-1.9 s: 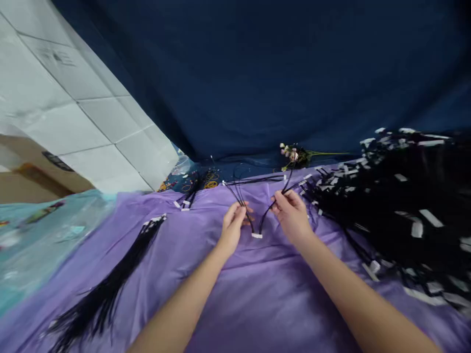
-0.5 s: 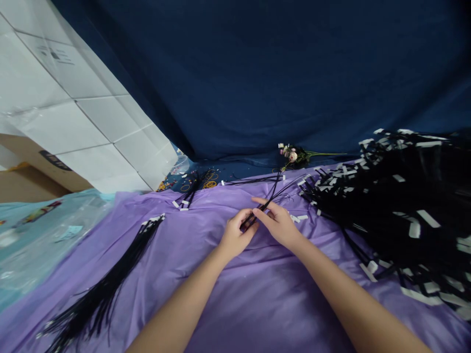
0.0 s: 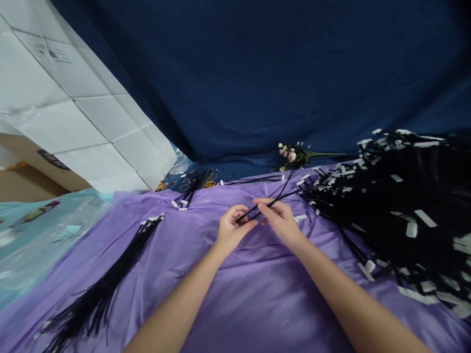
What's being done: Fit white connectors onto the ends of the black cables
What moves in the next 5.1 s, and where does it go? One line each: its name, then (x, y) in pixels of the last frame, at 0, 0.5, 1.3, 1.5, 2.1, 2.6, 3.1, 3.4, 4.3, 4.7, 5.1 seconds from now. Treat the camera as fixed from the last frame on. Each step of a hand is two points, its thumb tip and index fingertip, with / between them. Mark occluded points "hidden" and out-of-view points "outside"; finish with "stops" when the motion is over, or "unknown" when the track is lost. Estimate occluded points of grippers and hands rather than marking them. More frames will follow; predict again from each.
bundle of black cables: (266, 205) (269, 207) (251, 258) (250, 259) (241, 261) (243, 261) stops
left hand: (257, 221)/(249, 211) (243, 209)/(236, 201) (237, 207)/(231, 201) (238, 209)/(232, 201) (240, 211)/(235, 203) (237, 208)/(234, 204) (240, 209)/(239, 206) (247, 215)/(244, 208) (252, 220)/(247, 210) (255, 223)/(247, 208) (253, 218)/(248, 207)

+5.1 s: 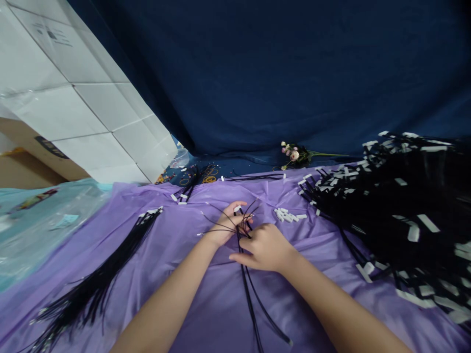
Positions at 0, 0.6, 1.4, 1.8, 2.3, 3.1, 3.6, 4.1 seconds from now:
bundle of black cables: (243, 255) (248, 256) (249, 258) (253, 255) (252, 251) (250, 242) stops
left hand: (254, 215)/(248, 204) (254, 214)/(238, 191) (253, 223)/(256, 206) (244, 212)/(244, 196) (239, 211)/(239, 194) (238, 204)/(231, 193) stops
right hand: (231, 258)/(247, 249) (235, 240)/(246, 237) (234, 242)/(243, 238) (237, 237)/(233, 228) (242, 233)/(231, 215) (241, 237)/(244, 239) (244, 225)/(254, 238) (244, 225)/(254, 238)

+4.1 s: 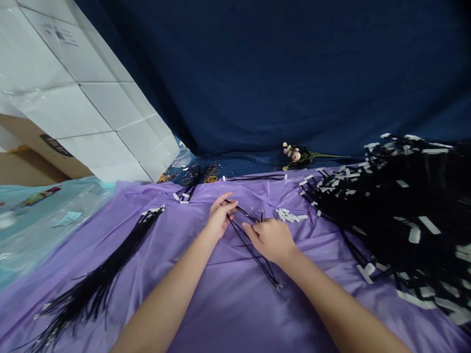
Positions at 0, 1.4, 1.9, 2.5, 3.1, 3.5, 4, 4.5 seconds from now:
bundle of black cables: (252, 245) (236, 251) (246, 254) (249, 254) (248, 253) (248, 254) (249, 260) (251, 270)
left hand: (240, 202)/(233, 193) (233, 195)/(235, 192) (245, 206)/(244, 194) (248, 208)/(238, 188) (246, 207)/(233, 186) (247, 208)/(230, 186) (247, 204)/(249, 199) (253, 213)/(255, 212)
right hand: (246, 224)/(255, 237) (276, 215)/(274, 210) (278, 214)/(276, 210) (282, 213)/(277, 210) (284, 215)/(277, 211) (280, 213)/(274, 212) (270, 210)/(262, 203) (263, 214)/(255, 203)

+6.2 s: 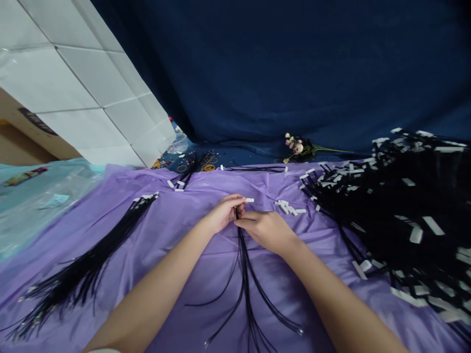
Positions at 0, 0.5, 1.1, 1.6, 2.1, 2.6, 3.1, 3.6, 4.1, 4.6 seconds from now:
right hand: (245, 225)/(236, 224) (244, 224)/(245, 228) (244, 223)/(243, 225) (245, 224)/(239, 226) (247, 221)/(245, 225) (249, 224)/(246, 226) (240, 221)/(241, 225) (241, 222)/(241, 228) (247, 215)/(248, 220) (257, 199)/(260, 202)

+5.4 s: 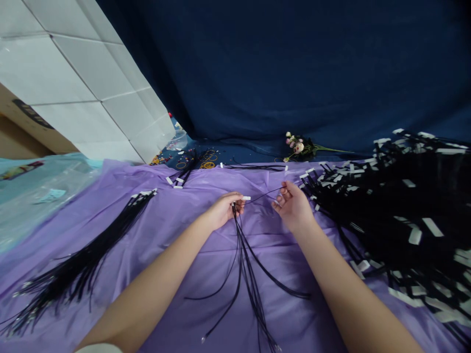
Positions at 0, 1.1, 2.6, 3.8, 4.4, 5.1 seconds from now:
right hand: (287, 182)/(285, 184) (254, 199)/(252, 199) (254, 195)/(250, 212) (253, 200)/(251, 214) stops

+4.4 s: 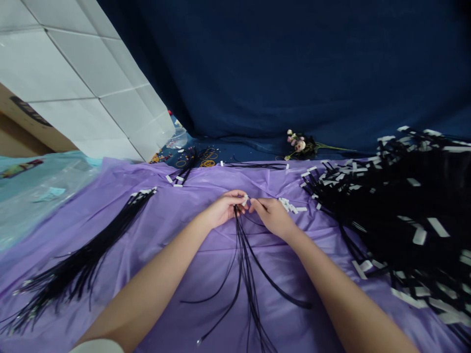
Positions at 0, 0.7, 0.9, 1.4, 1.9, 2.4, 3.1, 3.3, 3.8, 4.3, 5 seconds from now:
right hand: (252, 200)/(250, 214) (254, 199)/(251, 210) (255, 199)/(251, 211) (254, 200)/(251, 211) (253, 201)/(250, 211) (252, 202)/(251, 213) (255, 200)/(261, 205) (256, 200)/(261, 203) (249, 210)/(246, 208) (241, 220)/(239, 223) (242, 218)/(237, 220)

